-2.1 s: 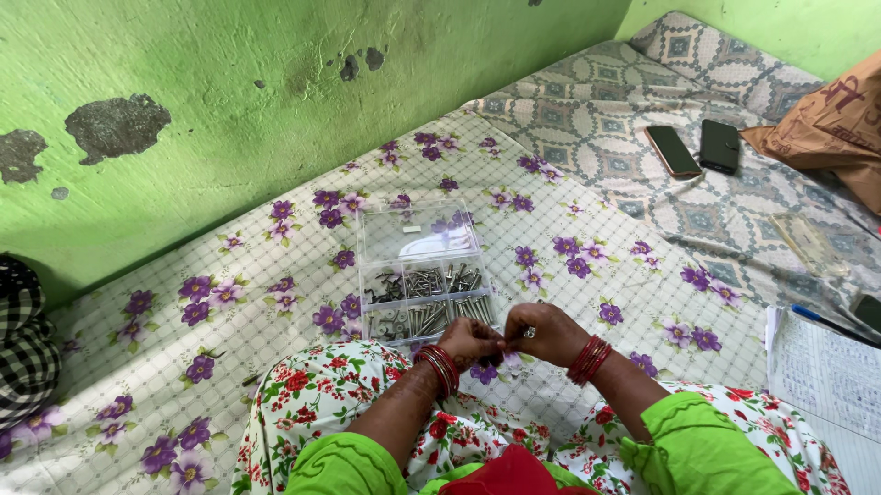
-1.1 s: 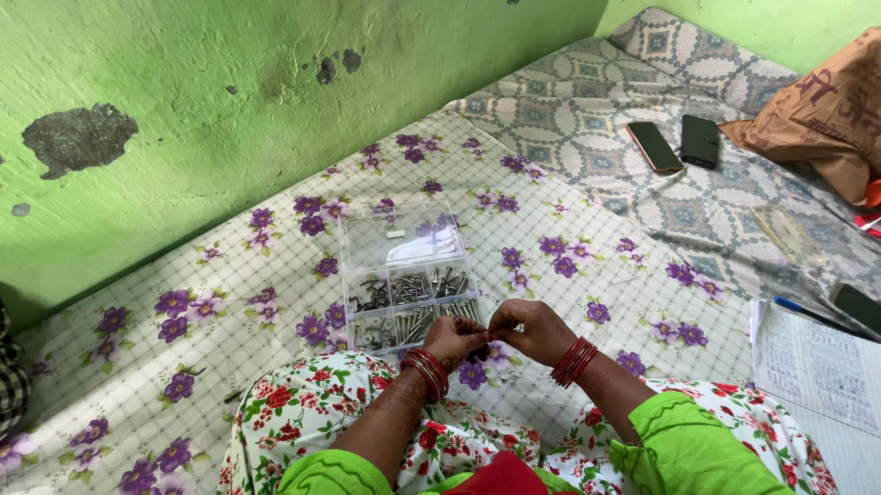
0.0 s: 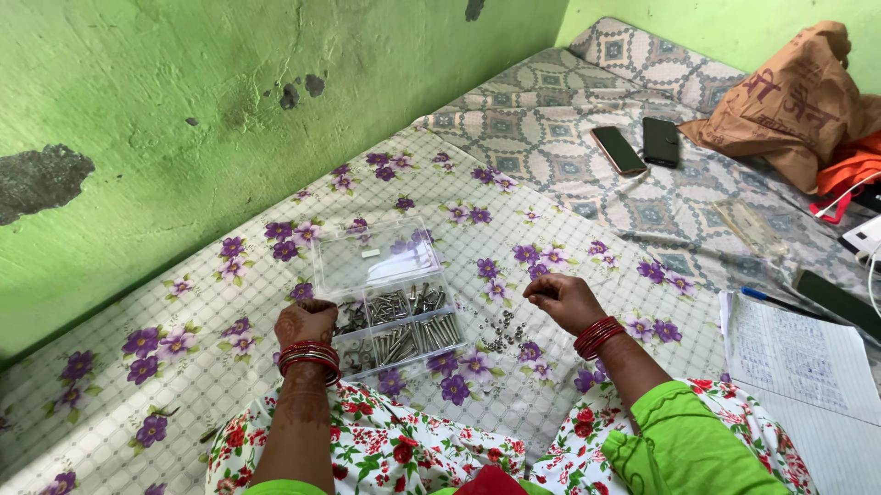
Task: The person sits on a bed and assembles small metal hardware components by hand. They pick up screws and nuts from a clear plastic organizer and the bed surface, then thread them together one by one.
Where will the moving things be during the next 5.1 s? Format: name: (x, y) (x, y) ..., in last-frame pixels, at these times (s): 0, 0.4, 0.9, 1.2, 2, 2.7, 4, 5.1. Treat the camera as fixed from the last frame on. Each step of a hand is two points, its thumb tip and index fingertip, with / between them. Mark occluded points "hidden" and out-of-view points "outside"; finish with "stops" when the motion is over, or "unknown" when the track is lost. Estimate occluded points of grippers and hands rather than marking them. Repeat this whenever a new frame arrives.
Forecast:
small metal nut: hidden hidden hidden hidden hidden (485, 330) (467, 334) (463, 332)
left hand: (335, 309)/(330, 309) (333, 330)/(331, 328) (342, 335)/(340, 337) (345, 338)/(343, 335) (382, 330)/(387, 329) (459, 344)/(461, 340) (464, 337)/(466, 338) (460, 334)/(463, 337)
right hand: (531, 301)/(526, 295) (544, 301)/(541, 296) (541, 308)/(539, 305) (533, 319)/(530, 317) (520, 336)/(517, 332) (488, 333)/(486, 326) (474, 338)/(470, 330) (467, 338)/(465, 328)

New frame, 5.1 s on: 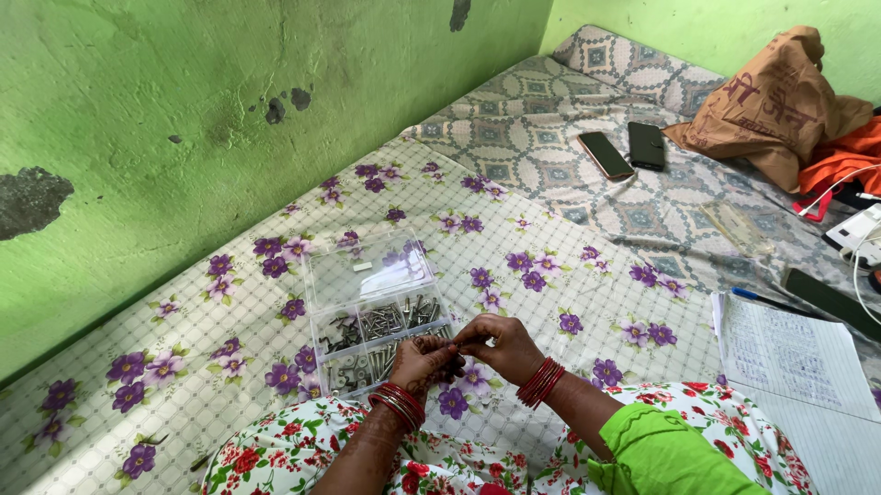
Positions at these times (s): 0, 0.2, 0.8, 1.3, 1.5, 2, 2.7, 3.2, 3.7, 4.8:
small metal screw: (452, 346) (452, 347) (454, 349) (456, 350) (456, 351) (458, 351) (457, 371) hidden hidden hidden
small metal nut: (456, 345) (457, 346) (458, 348) (460, 350) (461, 352) (462, 352) (461, 372) hidden hidden hidden
left hand: (453, 347)/(457, 349) (452, 346)/(455, 349) (455, 350)/(457, 350) (453, 346)/(455, 348) (454, 345)/(457, 348) (459, 354)/(459, 352) (462, 377)/(458, 369) (336, 344)/(333, 340) (345, 353)/(341, 352) (382, 346)/(389, 341)
right hand: (460, 351)/(458, 341) (462, 350)/(458, 341) (461, 352)/(459, 343) (462, 353)/(467, 345) (462, 355)/(468, 346) (461, 356)/(466, 344) (466, 381)/(463, 369) (501, 322)/(499, 318) (510, 324)/(508, 320) (513, 345)/(513, 344)

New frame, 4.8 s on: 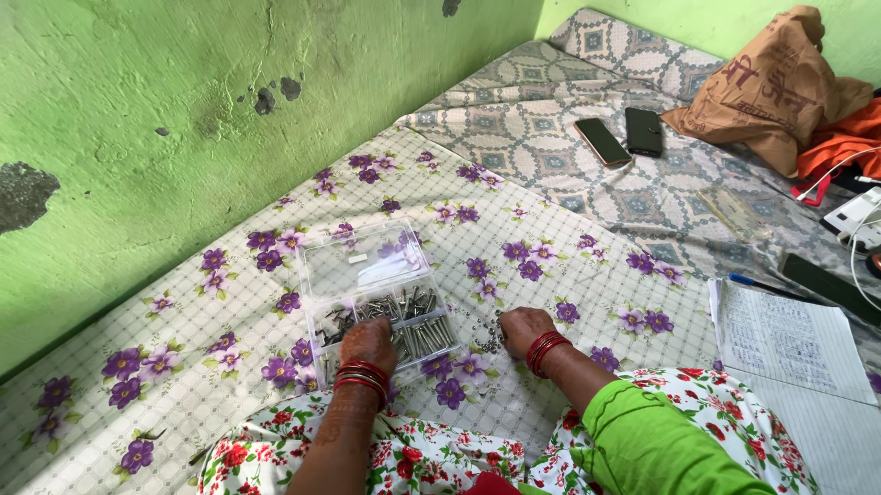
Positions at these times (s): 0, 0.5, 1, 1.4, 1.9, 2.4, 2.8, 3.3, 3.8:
small metal screw: hidden (444, 345) (457, 344) (460, 347) (457, 339) (458, 346) (466, 365) hidden hidden
small metal nut: hidden (488, 329) (464, 342) (465, 346) (462, 338) (463, 347) (470, 367) hidden hidden
left hand: (379, 340)/(386, 335) (439, 349)/(440, 343) (463, 355)/(459, 335) (464, 355)/(460, 343) (457, 341)/(461, 342) (456, 347)/(459, 351) (468, 370)/(466, 373) (345, 335)/(344, 336) (341, 334)/(343, 331)
right hand: (511, 337)/(511, 335) (491, 332)/(489, 329) (467, 345)/(469, 327) (467, 349)/(469, 328) (465, 337)/(465, 333) (461, 353)/(464, 345) (471, 375)/(476, 361) (492, 334)/(492, 328) (496, 326)/(494, 322)

